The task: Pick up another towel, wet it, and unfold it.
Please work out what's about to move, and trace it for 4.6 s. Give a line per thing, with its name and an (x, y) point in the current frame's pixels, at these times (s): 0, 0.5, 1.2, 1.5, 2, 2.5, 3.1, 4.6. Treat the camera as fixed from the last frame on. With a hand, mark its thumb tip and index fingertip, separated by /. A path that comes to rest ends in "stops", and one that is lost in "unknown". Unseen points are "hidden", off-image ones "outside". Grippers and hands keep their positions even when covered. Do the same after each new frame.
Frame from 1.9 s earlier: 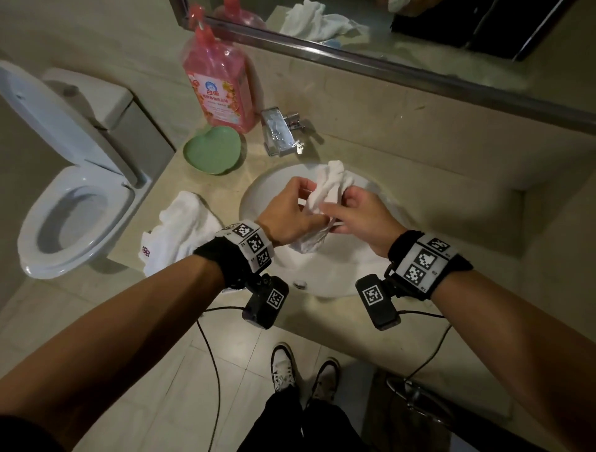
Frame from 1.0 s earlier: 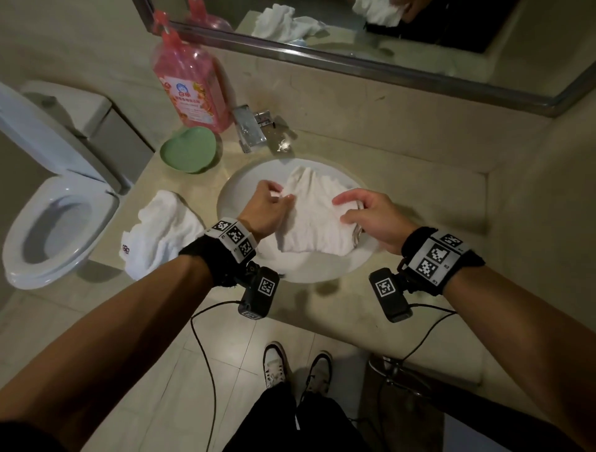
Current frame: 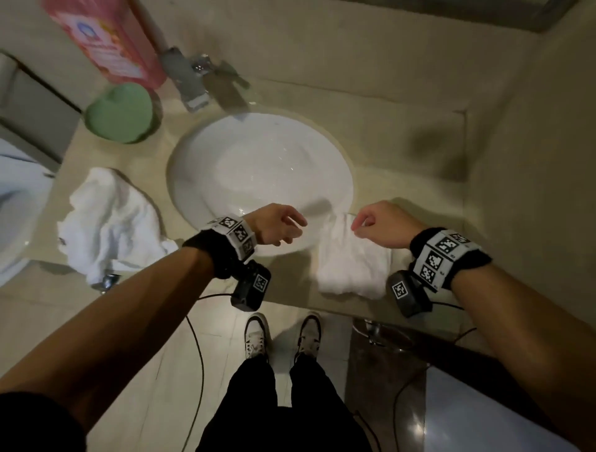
white towel with red flower logo: (112, 224) (136, 224) (114, 184) (114, 150) (143, 158) (143, 156) (136, 149) (52, 29)
left hand: (300, 233)/(304, 227) (120, 236)/(106, 215) (77, 140)/(81, 171) (76, 113)/(93, 125) (106, 131)/(118, 145) (96, 131)/(116, 149) (77, 105)/(92, 111) outside
right hand: (355, 232)/(354, 232) (141, 228)/(150, 219) (80, 138)/(88, 144) (58, 118)/(69, 96) (104, 109)/(119, 100) (107, 111)/(119, 107) (157, 146)/(145, 141) outside

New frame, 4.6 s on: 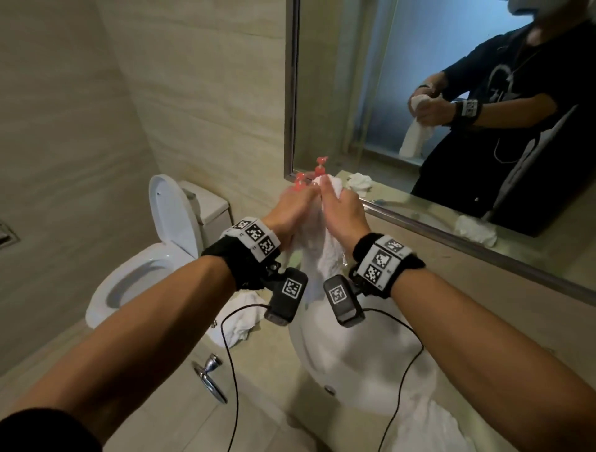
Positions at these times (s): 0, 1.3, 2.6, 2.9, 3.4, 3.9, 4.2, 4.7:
white towel with red flower logo: (321, 233) (307, 235) (301, 243) (305, 249) (305, 244) (316, 225) (312, 230) (301, 240)
left hand: (318, 186)/(329, 193) (307, 200)/(312, 210) (299, 200)/(307, 224) (312, 212)/(317, 228) (279, 241)/(267, 247) (307, 209)/(315, 229) (323, 226)/(313, 232) (276, 254)/(274, 229)
right hand: (324, 174)/(316, 193) (313, 188)/(307, 198) (302, 195)/(297, 205) (316, 191)/(309, 204) (328, 255)/(329, 246) (323, 205)/(326, 202) (319, 218)/(319, 215) (316, 260)/(317, 224)

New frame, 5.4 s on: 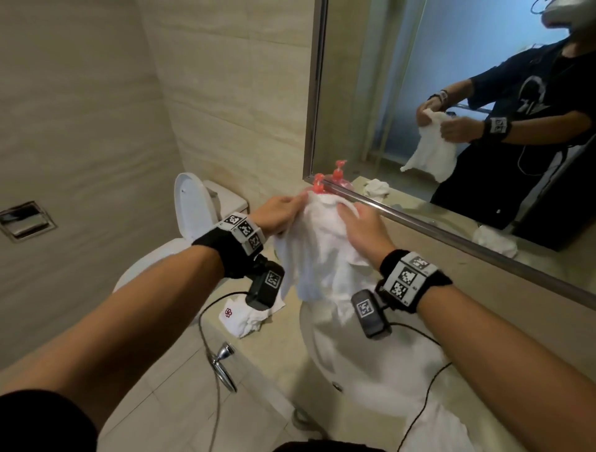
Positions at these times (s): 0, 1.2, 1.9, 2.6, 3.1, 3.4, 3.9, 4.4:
white towel with red flower logo: (322, 247) (321, 245) (323, 252) (330, 242) (323, 248) (325, 248) (329, 232) (320, 251)
left hand: (310, 195)/(306, 218) (316, 193)/(312, 221) (314, 255)/(309, 244) (332, 190)/(339, 214) (304, 256)/(304, 236) (306, 224)/(297, 236) (328, 191)/(336, 211) (295, 253)/(294, 241)
right hand: (338, 204)/(332, 208) (341, 209)/(339, 213) (330, 204)/(336, 219) (340, 186)/(329, 203) (321, 224)/(330, 226) (345, 234)/(346, 231) (333, 195)/(327, 214) (333, 270)/(347, 249)

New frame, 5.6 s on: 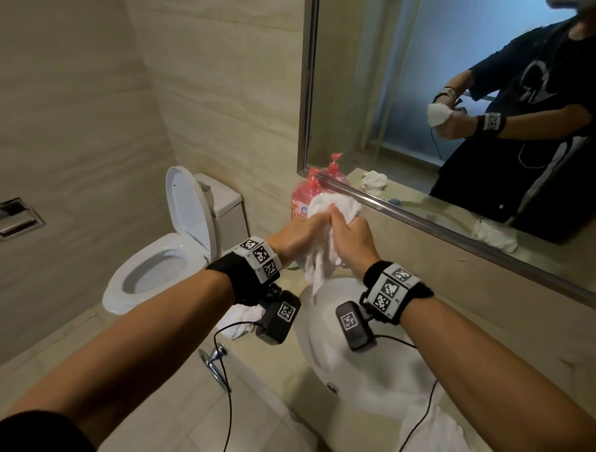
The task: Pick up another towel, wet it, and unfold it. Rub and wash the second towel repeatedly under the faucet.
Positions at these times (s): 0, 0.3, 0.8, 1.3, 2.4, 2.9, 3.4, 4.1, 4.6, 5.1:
white towel with red flower logo: (325, 238) (317, 262) (349, 291) (349, 285) (335, 288) (347, 290) (334, 289) (347, 290) (344, 292) (355, 286)
left hand: (328, 212)/(333, 233) (303, 263)/(295, 262) (346, 287)/(340, 281) (348, 278)/(346, 287) (323, 280)/(325, 283) (339, 269)/(340, 278) (335, 277)/(327, 281) (344, 274)/(344, 275) (340, 277)/(339, 280) (347, 275)/(350, 275)
right hand: (329, 206)/(324, 229) (336, 271)/(336, 269) (369, 289)/(366, 292) (359, 254)/(355, 251) (338, 273)/(339, 278) (359, 286)/(366, 288) (333, 270)/(332, 273) (353, 278)/(356, 285) (342, 278)/(340, 276) (352, 275)/(354, 272)

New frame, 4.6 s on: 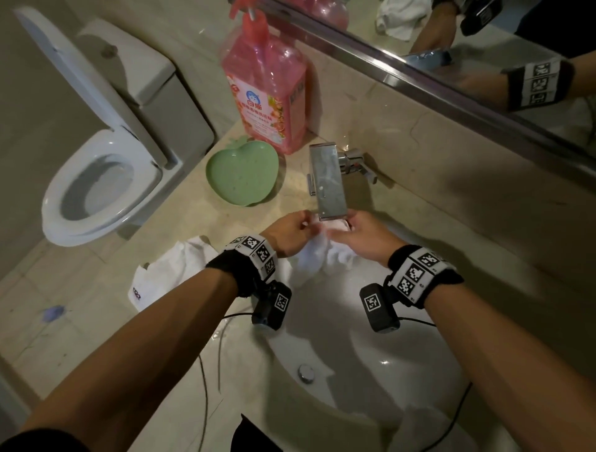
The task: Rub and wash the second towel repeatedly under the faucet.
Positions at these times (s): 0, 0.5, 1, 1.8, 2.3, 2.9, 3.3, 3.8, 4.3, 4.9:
white towel with red flower logo: (326, 248) (344, 238) (337, 241) (337, 244) (337, 247) (341, 249) (345, 239) (335, 241) (339, 250) (335, 248)
left hand: (320, 224)/(321, 224) (332, 221)/(339, 217) (323, 225)/(325, 226) (323, 216)/(322, 211) (328, 221)/(333, 211) (338, 222)/(344, 221) (326, 223)/(329, 231) (312, 228)/(310, 231) (336, 219)/(340, 218) (332, 223)/(340, 222)
right hand: (324, 228)/(321, 221) (341, 223)/(345, 215) (343, 236)/(349, 237) (333, 222)/(330, 222) (330, 235)/(328, 222) (333, 240)/(337, 232) (354, 215)/(352, 221) (337, 218)/(330, 212) (332, 228)/(327, 230) (324, 241)/(323, 231)

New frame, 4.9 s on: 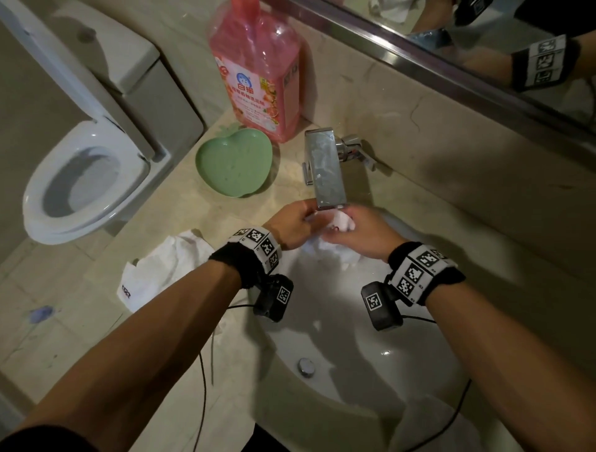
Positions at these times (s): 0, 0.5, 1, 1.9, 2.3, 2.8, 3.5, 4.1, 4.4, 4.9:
white towel with red flower logo: (333, 239) (344, 233) (330, 232) (319, 234) (339, 233) (325, 231) (343, 226) (314, 238) (332, 232) (338, 228)
left hand: (330, 213)/(337, 212) (332, 215)/(335, 214) (310, 224)/(309, 223) (308, 203)/(307, 211) (335, 207)/(340, 202) (304, 209)/(303, 219) (324, 218)/(336, 218) (306, 211)/(304, 206) (312, 219)/(317, 217) (325, 213)/(333, 207)
right hand: (322, 232)/(321, 222) (335, 227)/(340, 211) (333, 207)/(327, 199) (314, 212)/(310, 206) (336, 227)/(336, 221) (324, 211)/(316, 204) (345, 207)/(341, 207) (310, 217)/(312, 213) (339, 212)/(334, 213) (341, 204)/(336, 209)

